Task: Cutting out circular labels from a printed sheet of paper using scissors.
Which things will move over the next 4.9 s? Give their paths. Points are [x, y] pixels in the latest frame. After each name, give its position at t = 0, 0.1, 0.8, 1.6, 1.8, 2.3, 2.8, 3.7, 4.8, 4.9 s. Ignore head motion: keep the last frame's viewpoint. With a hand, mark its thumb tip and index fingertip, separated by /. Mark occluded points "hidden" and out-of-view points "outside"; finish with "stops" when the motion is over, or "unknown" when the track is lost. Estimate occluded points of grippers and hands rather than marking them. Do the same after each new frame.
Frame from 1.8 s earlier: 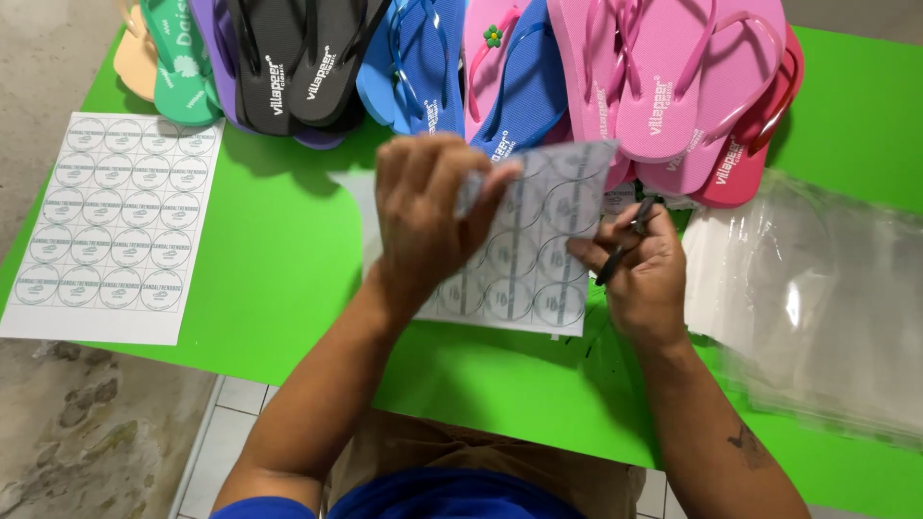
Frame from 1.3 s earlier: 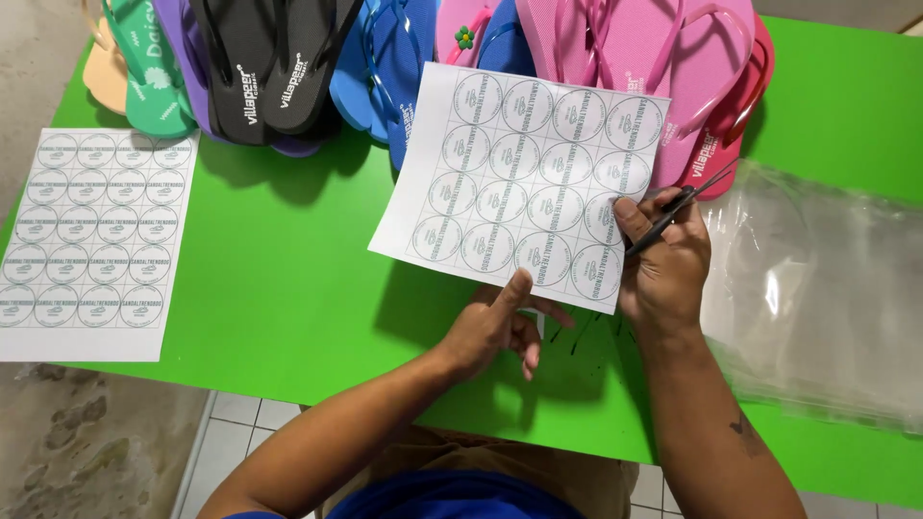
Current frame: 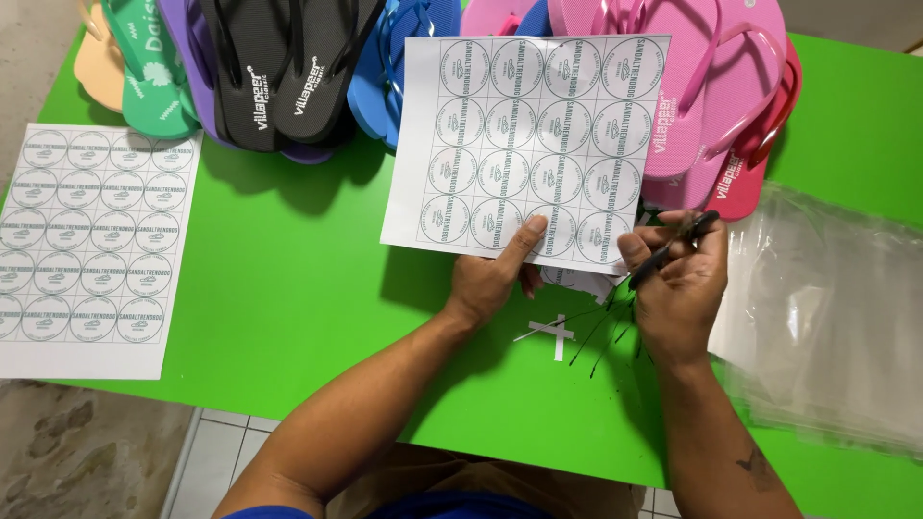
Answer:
printed sheet of circular labels: [524, 150] [520, 148] [488, 133] [500, 149] [500, 149] [502, 150] [498, 149] [495, 146] [500, 154] [500, 154]
black-handled scissors: [674, 245] [681, 250] [566, 300] stops
left hand: [537, 234]/[537, 258] [538, 227]/[538, 255] [519, 229]/[514, 227] [537, 243]/[536, 238] [537, 241]/[538, 239] [537, 245]/[539, 244] [537, 243]/[538, 242] [532, 235]/[535, 241] [544, 246]/[535, 250] [545, 245]/[536, 251]
right hand: [622, 233]/[665, 214] [640, 240]/[654, 223] [546, 310]/[544, 343] [549, 300]/[549, 342] [549, 300]/[549, 342] [547, 298]/[550, 340] [543, 296]/[548, 345] stops

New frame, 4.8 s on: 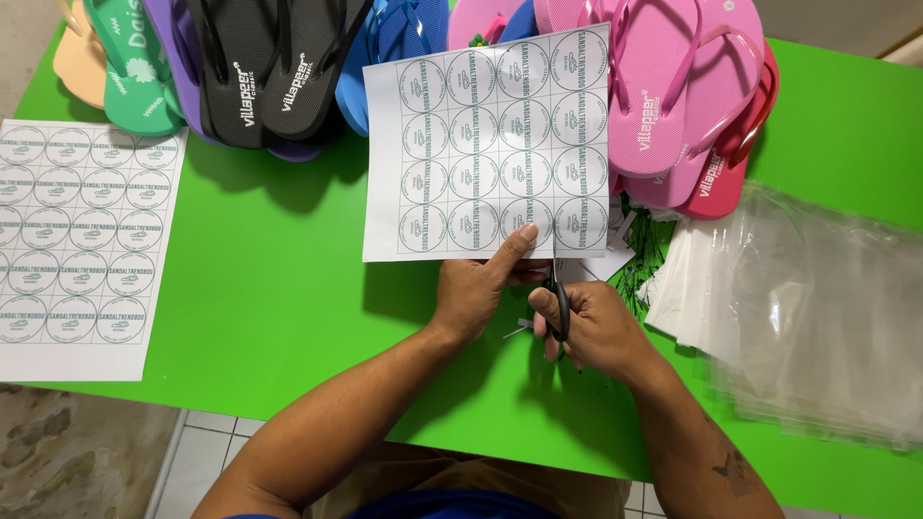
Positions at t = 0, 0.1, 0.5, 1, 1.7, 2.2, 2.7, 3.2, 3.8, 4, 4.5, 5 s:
printed sheet of circular labels: [489, 148] [489, 149] [486, 147] [486, 146] [497, 162] [495, 160] [495, 158] [505, 167] [505, 167] [504, 167] [504, 165] [513, 173]
black-handled scissors: [557, 287] [558, 288] [555, 286] [555, 285] [563, 280] [564, 279] [563, 278] [571, 277] [571, 277] [570, 276] [572, 277] [579, 273]
left hand: [533, 240]/[524, 245] [533, 239]/[524, 246] [531, 238]/[522, 244] [533, 235]/[522, 241] [541, 251]/[524, 254] [541, 248]/[524, 251] [546, 244]/[531, 245] [552, 249]/[526, 251] [554, 251]/[528, 251] [554, 250]/[530, 247] [550, 255]/[527, 253] [549, 261]/[521, 238]
right hand: [530, 287]/[537, 336] [530, 286]/[539, 337] [529, 287]/[539, 336] [527, 287]/[542, 338] [538, 279]/[542, 335] [539, 282]/[547, 334] [537, 283]/[547, 335] [547, 277]/[551, 331] [547, 276]/[553, 332] [547, 276]/[552, 332] [545, 276]/[552, 330] [553, 270]/[554, 323]

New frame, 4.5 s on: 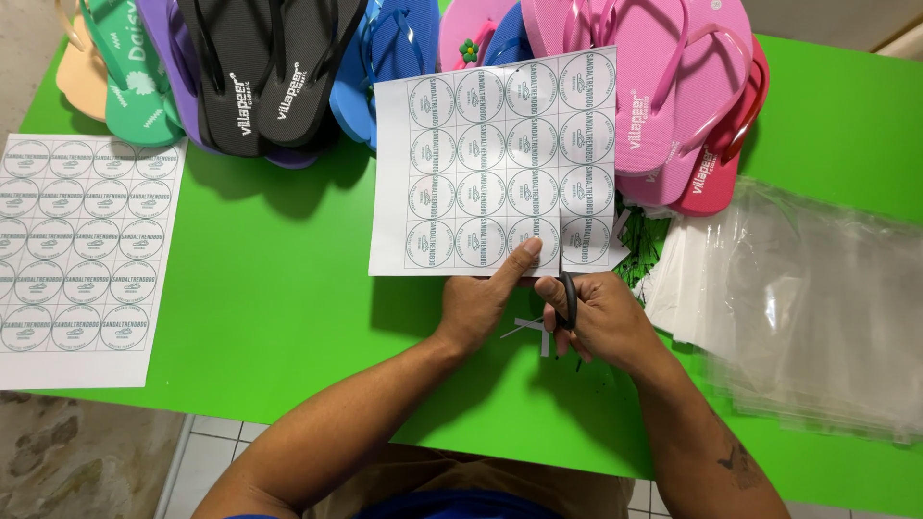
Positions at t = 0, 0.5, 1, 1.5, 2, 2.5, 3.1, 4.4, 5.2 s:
printed sheet of circular labels: [495, 167] [504, 174] [504, 173] [504, 173] [503, 173] [511, 180] [511, 181] [517, 187] [517, 188]
black-handled scissors: [564, 275] [571, 272] [571, 270] [571, 270] [570, 270] [577, 268] [578, 268] [585, 267] [586, 265]
left hand: [542, 254]/[521, 253] [541, 261]/[514, 238] [541, 258]/[513, 234] [539, 259]/[515, 240] [540, 257]/[516, 238] [551, 259]/[525, 251] [549, 262]/[524, 255] [548, 273]/[531, 269] [556, 267]/[536, 262]
right hand: [537, 275]/[547, 329] [545, 269]/[548, 322] [548, 270]/[551, 325] [546, 270]/[552, 325] [545, 271]/[551, 326] [554, 265]/[554, 319] [553, 266]/[557, 322] [561, 262]/[564, 319] [561, 260]/[564, 317]

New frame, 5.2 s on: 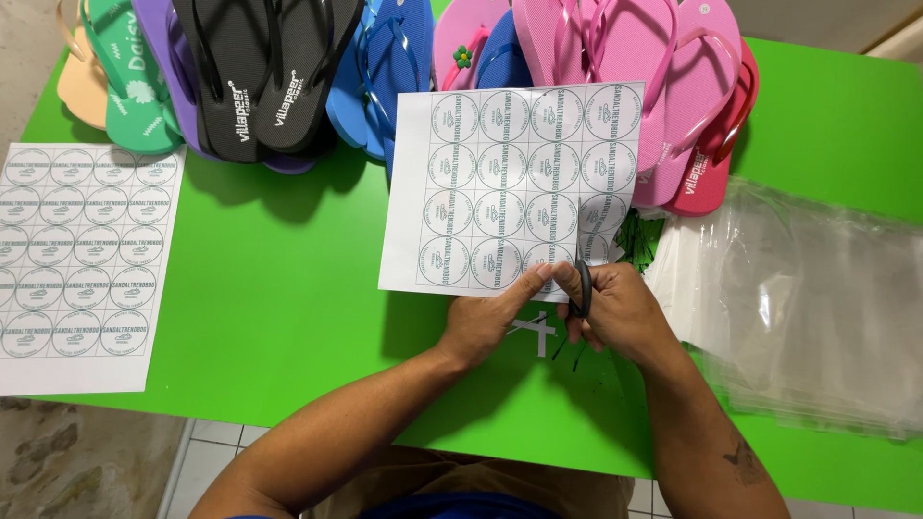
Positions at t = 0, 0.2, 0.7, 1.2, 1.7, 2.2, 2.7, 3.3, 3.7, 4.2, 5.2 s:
printed sheet of circular labels: [512, 190] [517, 197] [516, 195] [516, 195] [522, 204] [520, 203] [526, 197] [543, 186] [533, 185] [523, 194] [508, 219]
left hand: [551, 268]/[531, 263] [550, 277]/[534, 275] [545, 284]/[533, 275] [546, 290]/[535, 279] [545, 297]/[544, 282] [531, 315]/[549, 268] [459, 243]/[469, 199] [415, 209]/[360, 161] [461, 182]/[447, 172] [471, 203]/[454, 203] [463, 225]/[449, 221]
right hand: [556, 261]/[560, 317] [563, 258]/[569, 316] [562, 258]/[568, 317] [562, 259]/[568, 317] [567, 255]/[579, 318] [565, 255]/[583, 321] [566, 249]/[582, 313] [560, 254]/[583, 309] [555, 271]/[580, 310] [560, 267]/[577, 314] [564, 271]/[578, 329]

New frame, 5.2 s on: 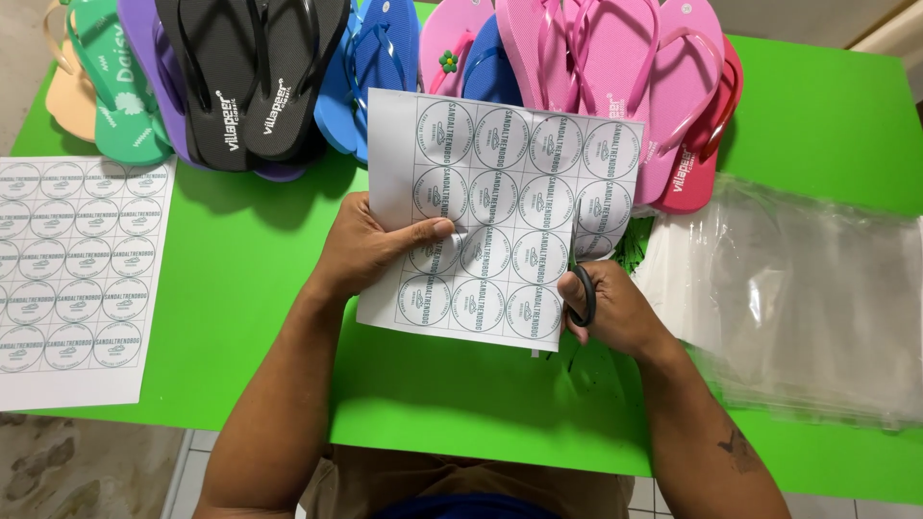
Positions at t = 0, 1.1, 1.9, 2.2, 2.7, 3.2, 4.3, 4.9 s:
left hand: [451, 228]/[438, 224] [455, 225]/[444, 221] [456, 227]/[442, 221] [456, 230]/[442, 225] [459, 232]/[445, 229] [460, 233]/[444, 231] [463, 244]/[451, 237] [464, 243]/[452, 240]
right hand: [554, 271]/[570, 329] [556, 263]/[567, 323] [556, 263]/[566, 315] [556, 265]/[569, 318] [559, 259]/[568, 316] [557, 257]/[564, 314] [560, 259]/[568, 313] [565, 255]/[566, 312]

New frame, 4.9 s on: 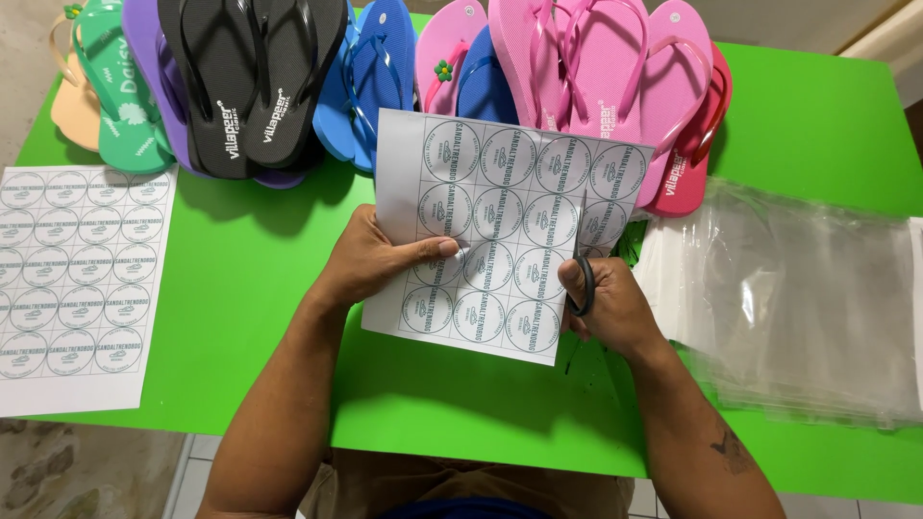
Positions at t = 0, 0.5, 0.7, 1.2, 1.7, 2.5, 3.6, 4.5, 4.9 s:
printed sheet of circular labels: [502, 236] [502, 236] [502, 235] [504, 242] [507, 246] [507, 245] [508, 254] [508, 255] [509, 264]
left hand: [462, 247]/[450, 243] [459, 245]/[446, 242] [462, 245]/[448, 242] [464, 251]/[450, 247] [466, 253]/[456, 249] [469, 252]/[459, 246] [469, 261]/[459, 252] [468, 262]/[458, 255] [469, 270]/[459, 260]
right hand: [561, 258]/[563, 314] [559, 257]/[564, 312] [558, 257]/[565, 313] [565, 255]/[567, 310] [566, 253]/[571, 315] [563, 253]/[563, 309] [573, 247]/[573, 308] [571, 251]/[571, 308] [580, 245]/[580, 306]

